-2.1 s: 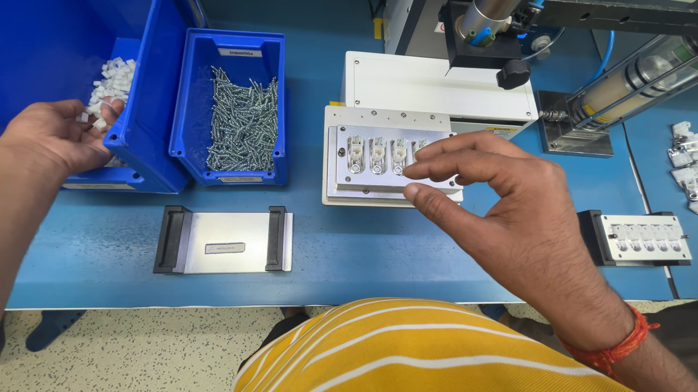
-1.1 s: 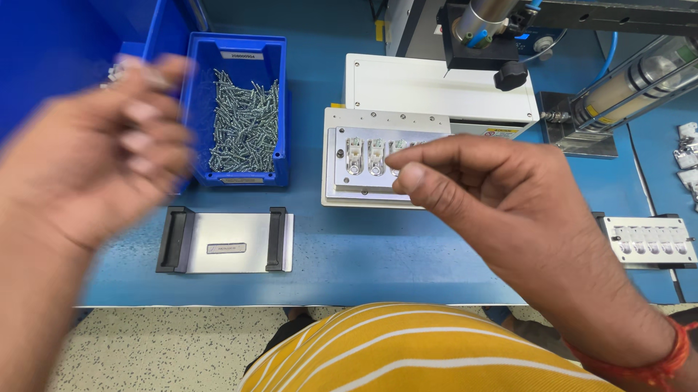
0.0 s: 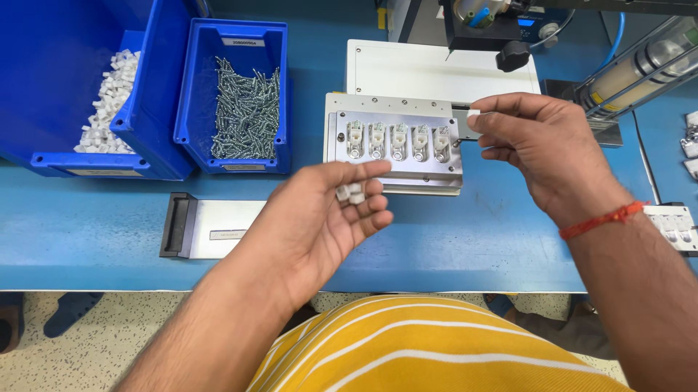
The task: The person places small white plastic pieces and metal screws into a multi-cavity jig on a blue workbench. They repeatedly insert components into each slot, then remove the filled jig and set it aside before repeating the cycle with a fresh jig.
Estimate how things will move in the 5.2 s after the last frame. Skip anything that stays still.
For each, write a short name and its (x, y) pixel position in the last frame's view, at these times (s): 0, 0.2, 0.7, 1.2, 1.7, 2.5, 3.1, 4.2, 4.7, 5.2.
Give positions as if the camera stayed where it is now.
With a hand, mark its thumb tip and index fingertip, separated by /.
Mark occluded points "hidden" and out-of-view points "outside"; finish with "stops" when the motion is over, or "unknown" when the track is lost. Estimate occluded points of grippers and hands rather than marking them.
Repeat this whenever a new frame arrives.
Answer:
handful of small white plastic pieces: (350, 193) (339, 218) (331, 223) (334, 210) (371, 171) (388, 161) (313, 197) (331, 177) (319, 174) (307, 172)
small white plastic piece: (473, 115) (457, 121) (443, 132) (444, 134) hidden hidden hidden hidden hidden hidden
small white plastic piece: hidden hidden hidden hidden hidden (426, 116) (421, 128) (422, 131) hidden hidden
small white plastic piece: hidden hidden hidden hidden hidden hidden hidden hidden (386, 138) (419, 112)
left hand: (356, 167)/(387, 171) (343, 199)/(365, 194) (326, 191)/(347, 196) (334, 183)/(358, 186) (368, 152)/(394, 151) (398, 138)/(411, 137) (318, 173)/(341, 164) (342, 166)/(362, 135) (380, 146)/(405, 133) (354, 147)/(365, 137)
right hand: (473, 119)/(472, 112) (465, 122)/(461, 116) (453, 133)/(449, 127) (449, 128)/(449, 129) (431, 135)/(414, 119) (433, 129)/(431, 118) (430, 134)/(427, 129) (428, 137)/(427, 123) (388, 164)/(388, 134) (418, 128)/(423, 115)

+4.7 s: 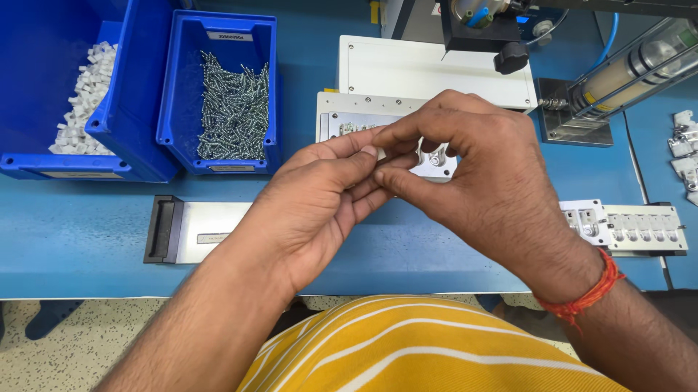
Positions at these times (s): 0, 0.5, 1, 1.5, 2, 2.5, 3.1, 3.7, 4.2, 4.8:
handful of small white plastic pieces: (309, 181) (296, 178) (285, 176) hidden hidden hidden hidden hidden hidden hidden
small white plastic piece: (380, 154) (414, 119) (395, 126) (394, 130) stops
small white plastic piece: hidden hidden hidden hidden hidden hidden hidden (378, 115) (381, 109) (399, 112)
left hand: (372, 152)/(399, 138) (346, 152)/(357, 140) (298, 147)/(308, 149) (380, 118)/(378, 105) (390, 137)/(378, 113) (394, 136)/(380, 115) (402, 3)/(403, 37) (326, 19)/(405, 79) outside/(261, 12) (199, 140)/(191, 131)
right hand: (381, 172)/(381, 141) (411, 131)/(417, 117) (401, 134)/(407, 124) (402, 140)/(409, 131) (400, 147)/(408, 133) (430, 152)/(439, 130) (439, 135)/(445, 111) (387, 126)/(383, 101) (388, 117)/(392, 100) (400, 120)/(400, 104)

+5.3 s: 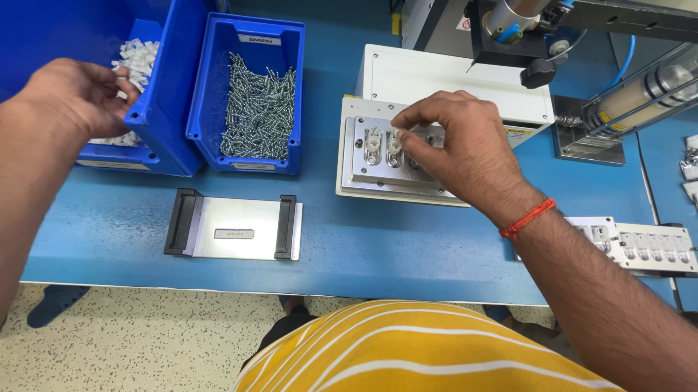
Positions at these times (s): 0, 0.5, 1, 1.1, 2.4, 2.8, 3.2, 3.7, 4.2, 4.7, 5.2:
handful of small white plastic pieces: (120, 87) hidden hidden hidden (371, 121) (348, 141) (26, 46) hidden hidden hidden hidden
small white plastic piece: hidden hidden hidden hidden (371, 113) (367, 110) (418, 95) (375, 128) (375, 132) stops
left hand: (119, 56)/(147, 51) outside (390, 137)/(385, 124) (388, 138)/(385, 123) (322, 43)/(399, 100) (307, 80)/(370, 111) outside (361, 113)/(364, 113) (369, 130)/(372, 133) stops
right hand: (403, 140)/(403, 133) (404, 140)/(406, 119) (404, 140)/(407, 95) (405, 140)/(405, 94) (388, 127)/(375, 91) (369, 131)/(374, 102) (417, 106)/(416, 87) (381, 139)/(381, 120) (382, 147)/(385, 133) (373, 144)/(375, 131) (390, 153)/(393, 125)

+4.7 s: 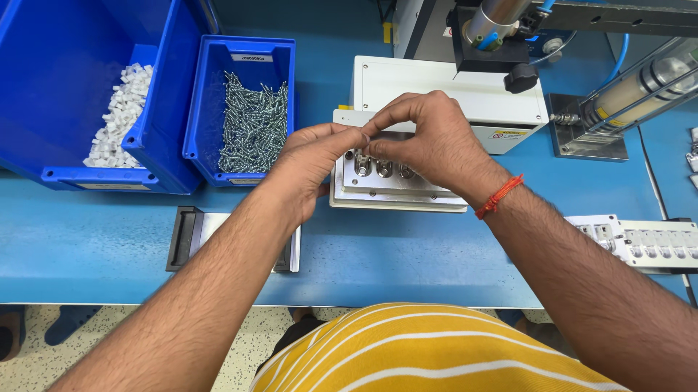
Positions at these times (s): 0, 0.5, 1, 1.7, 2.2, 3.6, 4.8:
metal and white plastic assembly: (363, 161) (363, 161) (363, 157) (345, 115) hidden hidden hidden
metal and white plastic assembly: (385, 167) (385, 167) (385, 158) (517, 157) (493, 128) hidden hidden
bunch of metal and white plastic assemblies: hidden hidden hidden (422, 156) (473, 124) (274, 205) hidden
left hand: (362, 140)/(364, 143) (366, 137)/(367, 142) (366, 153)/(370, 141) (328, 81)/(330, 90) (400, 166)/(392, 141) (258, 169)/(285, 157) outside
right hand: (369, 152)/(371, 140) (386, 160)/(387, 134) (393, 171)/(397, 142) (513, 117)/(504, 113) (464, 131)/(469, 117) (254, 235)/(248, 167) (369, 290)/(381, 271)

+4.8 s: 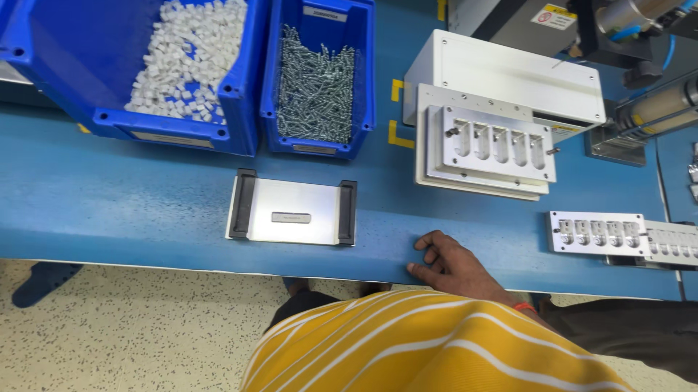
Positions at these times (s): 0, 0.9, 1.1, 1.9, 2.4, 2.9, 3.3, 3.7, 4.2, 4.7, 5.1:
five-cavity metal jig: (498, 146) (498, 146) (494, 148) (678, 194) (657, 185) outside stops
five-cavity metal jig: (599, 234) (599, 234) (599, 234) (599, 234) (599, 234) (599, 234) (599, 220) (545, 144) (482, 141) (479, 141) (472, 143)
left hand: outside (259, 233)/(226, 186) (254, 240)/(219, 192) (312, 265)/(245, 215) (347, 264)/(288, 216) (364, 240)/(306, 187) (410, 214)/(368, 139) (464, 206)/(423, 122) (454, 226)/(421, 136) (463, 221)/(430, 132) (451, 225)/(427, 141)
right hand: (412, 270)/(420, 253) (485, 183)/(509, 104) (481, 190)/(489, 112) (602, 217)/(618, 163) (607, 211)/(593, 161) (570, 258)/(567, 193) (611, 255)/(598, 197) (558, 203)/(570, 120) (490, 188)/(486, 106) (484, 185)/(487, 105) (491, 194)/(493, 115)

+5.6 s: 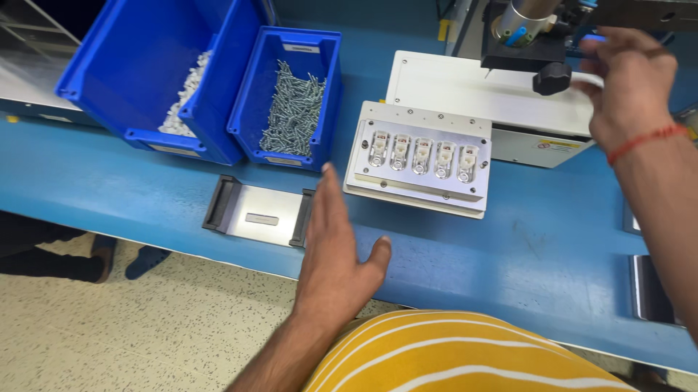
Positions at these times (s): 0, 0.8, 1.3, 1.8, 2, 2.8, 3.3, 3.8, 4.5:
handful of metal screws: hidden hidden hidden hidden hidden (297, 101) (298, 70) (285, 92) (292, 93)
left hand: (384, 242)/(323, 161) (296, 127)/(290, 99) (330, 116)/(328, 77) (320, 100)/(320, 80) (320, 111)/(320, 92) (312, 105)/(313, 99) (295, 61)/(303, 58) (282, 64)/(293, 74) (297, 72)/(309, 82)
right hand: (606, 25)/(600, 9) (501, 206)/(501, 198) (440, 306)/(475, 241) (439, 307)/(474, 241) (440, 306)/(475, 241) stops

